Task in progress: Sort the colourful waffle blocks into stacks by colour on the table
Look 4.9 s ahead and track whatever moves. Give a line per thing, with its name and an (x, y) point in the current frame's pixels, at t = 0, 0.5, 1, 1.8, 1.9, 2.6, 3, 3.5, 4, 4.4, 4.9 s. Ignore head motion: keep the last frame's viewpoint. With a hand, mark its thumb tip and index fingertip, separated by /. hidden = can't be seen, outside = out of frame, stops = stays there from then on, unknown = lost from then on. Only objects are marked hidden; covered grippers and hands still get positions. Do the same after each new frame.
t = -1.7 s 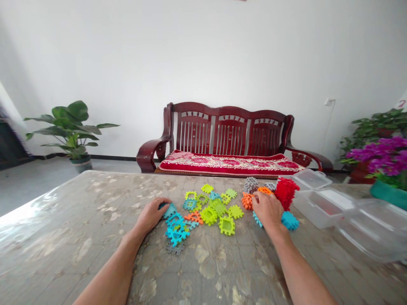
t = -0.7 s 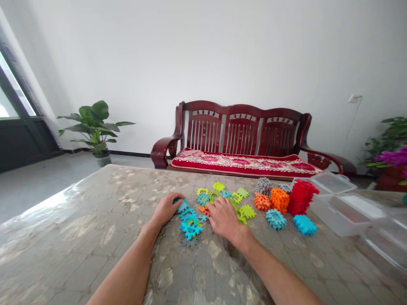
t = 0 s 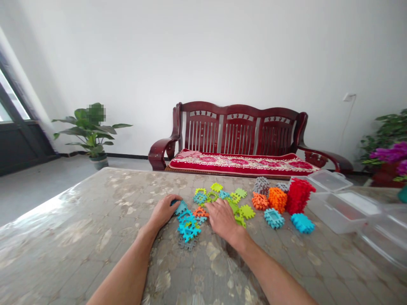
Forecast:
orange waffle block: (200, 213) (200, 213) (255, 192) (261, 198) stops
pale blue square waffle block: (181, 208) (181, 208) (181, 208) (182, 206) (187, 215) hidden hidden hidden hidden hidden hidden
left hand: (179, 202)/(182, 201) (179, 202)/(182, 201) (179, 202)/(182, 201) (189, 217)/(193, 201) (189, 235)/(198, 208) (199, 221)/(208, 210) (200, 197)/(201, 195) (191, 198)/(194, 193) (193, 225)/(205, 211) (212, 233)/(213, 221) (206, 223)/(207, 218)
right hand: (212, 213)/(207, 211) (208, 213)/(204, 211) (263, 197)/(261, 190) (229, 223)/(229, 207) (228, 226)/(228, 208) (230, 221)/(229, 210) (234, 215)/(232, 209) (236, 213)/(232, 208) (237, 212)/(233, 209) stops

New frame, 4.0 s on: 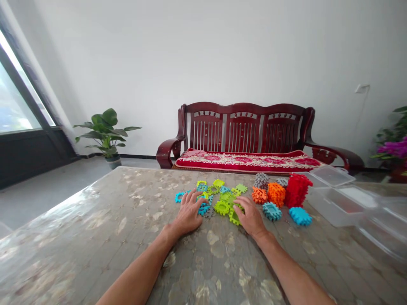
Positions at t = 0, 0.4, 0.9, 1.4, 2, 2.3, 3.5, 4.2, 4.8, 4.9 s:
grey waffle block: (209, 213) hidden hidden hidden (203, 211) (203, 211) (202, 212) (209, 192) (247, 175) (255, 173)
left hand: (196, 216)/(206, 205) (212, 224)/(213, 213) (207, 215)/(208, 211) (207, 215)/(207, 211) (195, 202)/(196, 196) (192, 203)/(194, 196) (189, 197)/(191, 192) (205, 194)/(203, 203) (183, 187)/(187, 187) (179, 187)/(182, 185)
right hand: (236, 206)/(232, 203) (237, 206)/(231, 204) (237, 208)/(231, 205) (238, 208)/(231, 205) (203, 214)/(203, 209) (202, 211)/(203, 212) (210, 209)/(209, 212) (214, 197)/(214, 187) (245, 180)/(249, 171) (254, 177)/(260, 167)

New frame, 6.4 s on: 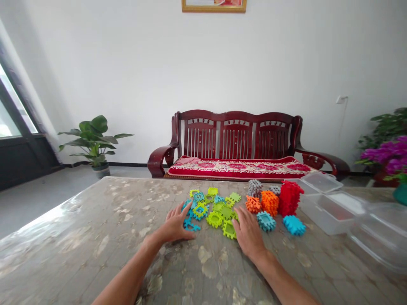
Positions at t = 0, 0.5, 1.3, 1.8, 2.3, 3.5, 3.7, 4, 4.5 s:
blue square frame block: hidden hidden (191, 213) (190, 213) (190, 212) (217, 219) (233, 209) (282, 206) (294, 218)
blue triangular waffle block: (192, 226) (199, 220) (194, 223) stops
left hand: (193, 233)/(191, 203) (206, 228)/(197, 204) (188, 214)/(184, 205) (185, 218)/(185, 208) (185, 215)/(184, 207) (217, 219)/(213, 217) (197, 208)/(197, 203) (176, 202)/(170, 195) (179, 206)/(172, 196)
right hand: (236, 219)/(234, 209) (234, 216)/(232, 206) (228, 227)/(229, 209) (231, 225)/(229, 211) (232, 223)/(230, 210) (222, 227)/(217, 214) (236, 217)/(236, 204) (278, 210)/(284, 200) (296, 222)/(304, 210)

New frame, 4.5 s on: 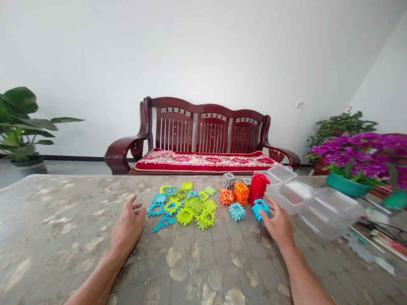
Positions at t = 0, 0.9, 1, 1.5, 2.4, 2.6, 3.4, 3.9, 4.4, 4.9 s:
blue square frame block: (261, 207) (259, 208) stops
blue square frame block: (156, 210) (156, 210) (156, 210) (156, 210) (156, 210) (158, 210) (164, 208) (165, 209) (166, 208) (183, 216)
left hand: (144, 207)/(136, 196) (144, 207)/(141, 199) (144, 208)/(141, 199) (145, 209)/(145, 201) (151, 214)/(156, 210) (154, 217)/(158, 213) (157, 215)/(161, 208) (159, 217)/(163, 210) (160, 215)/(160, 216) (175, 222)/(179, 223)
right hand: (262, 210)/(268, 198) (258, 215)/(264, 202) (258, 214)/(264, 202) (255, 214)/(260, 201) (258, 207)/(260, 199) (250, 210)/(249, 202) (201, 214)/(194, 206) (196, 215)/(189, 211) (197, 216)/(189, 212) (186, 227)/(185, 210)

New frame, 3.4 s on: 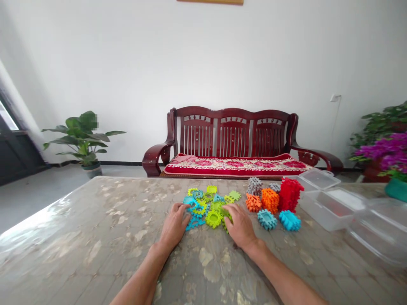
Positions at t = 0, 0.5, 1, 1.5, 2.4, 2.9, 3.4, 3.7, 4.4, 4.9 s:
blue square frame block: (194, 209) (194, 210) (195, 209) (212, 218) (287, 207) (290, 216) stops
blue triangular waffle block: (197, 221) (197, 221) (197, 221) (197, 221) (197, 221) (197, 221) (197, 221) (197, 221) (197, 214) (197, 210)
left hand: (188, 215)/(191, 209) (190, 217)/(192, 211) (191, 216)/(191, 216) (205, 223)/(208, 225) (185, 206)/(186, 202) (185, 209)/(187, 207) (185, 210)/(189, 208) (194, 214)/(195, 208) (197, 218)/(196, 209) (196, 216)/(197, 212)
right hand: (228, 218)/(221, 209) (224, 218)/(216, 213) (225, 220)/(217, 215) (215, 229)/(214, 212) (286, 209)/(291, 201) (294, 215)/(298, 208) (296, 214)/(297, 207) (247, 219)/(242, 209) (208, 219)/(207, 212) (217, 213)/(214, 209)

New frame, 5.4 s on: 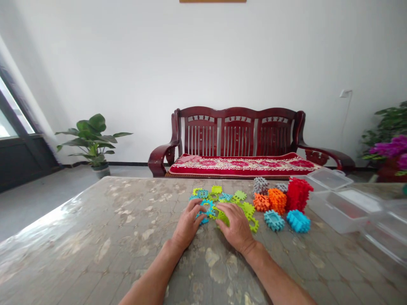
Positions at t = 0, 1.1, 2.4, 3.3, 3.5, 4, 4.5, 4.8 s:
blue triangular waffle block: (208, 208) (294, 212) (297, 217) stops
pale blue triangular waffle block: (225, 197) (225, 197) (226, 197) (216, 203) (214, 204) (206, 205) stops
left hand: (203, 214)/(205, 214) (193, 207)/(194, 201) (188, 209)/(192, 203) (212, 221)/(212, 212) (227, 253)/(229, 226) (216, 235)/(223, 226) (200, 214)/(203, 209) (201, 214)/(202, 207)
right hand: (219, 219)/(216, 207) (294, 215)/(299, 204) (231, 199)/(231, 192) (225, 201)/(222, 199) (221, 200)/(219, 200) (217, 198)/(211, 194) (214, 206)/(213, 206) (214, 209)/(210, 201)

